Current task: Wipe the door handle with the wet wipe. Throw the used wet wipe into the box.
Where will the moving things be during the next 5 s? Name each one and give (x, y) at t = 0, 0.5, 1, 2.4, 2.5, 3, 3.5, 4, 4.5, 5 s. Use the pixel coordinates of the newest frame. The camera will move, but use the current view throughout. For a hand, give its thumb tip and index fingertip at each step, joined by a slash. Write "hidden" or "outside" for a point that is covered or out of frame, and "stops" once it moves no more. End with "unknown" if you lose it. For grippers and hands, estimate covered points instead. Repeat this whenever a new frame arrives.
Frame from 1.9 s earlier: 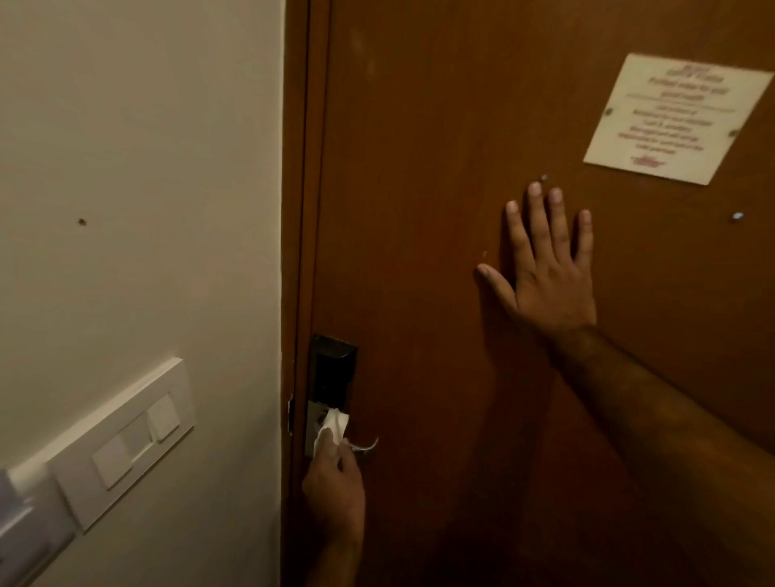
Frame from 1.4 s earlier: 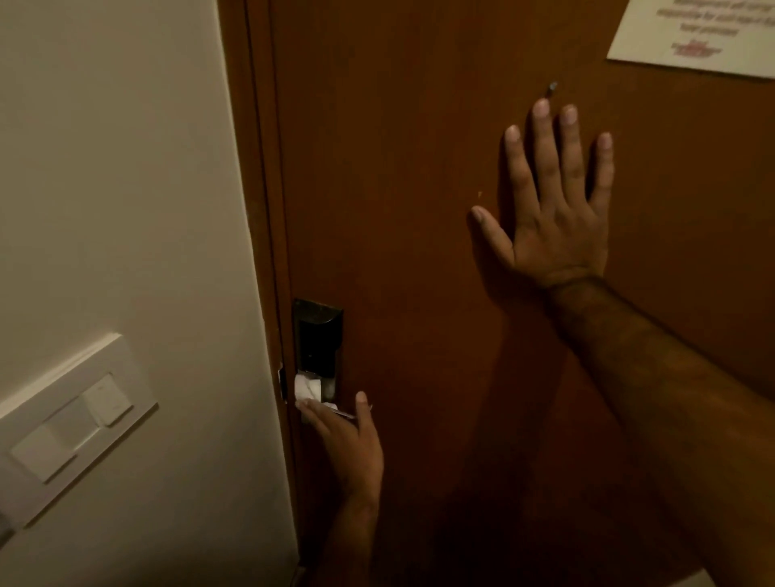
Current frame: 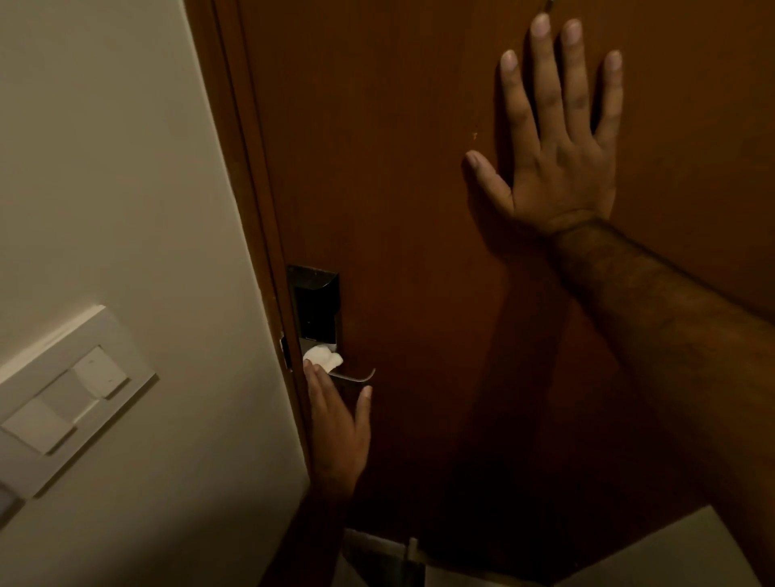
white wet wipe: (322, 358) (341, 381) (364, 371) (364, 384) (365, 384) (375, 374) (326, 391) (373, 430) (449, 495) (484, 580)
left hand: (368, 388)/(316, 365) (400, 382)/(343, 378) (403, 430)/(376, 381) (368, 403)/(357, 391) (368, 399)/(357, 391) (362, 389)/(363, 389) (320, 411)/(323, 406) (350, 440)/(360, 420) (427, 494)/(435, 474) (449, 565)/(478, 561)
right hand: (479, 141)/(531, 47) (478, 139)/(529, 50) (480, 138)/(529, 51) (484, 137)/(536, 60) (484, 138)/(536, 61) (482, 138)/(535, 63) (480, 143)/(530, 72) (390, 412)/(392, 409) (465, 514)/(465, 506) (501, 559)/(493, 551)

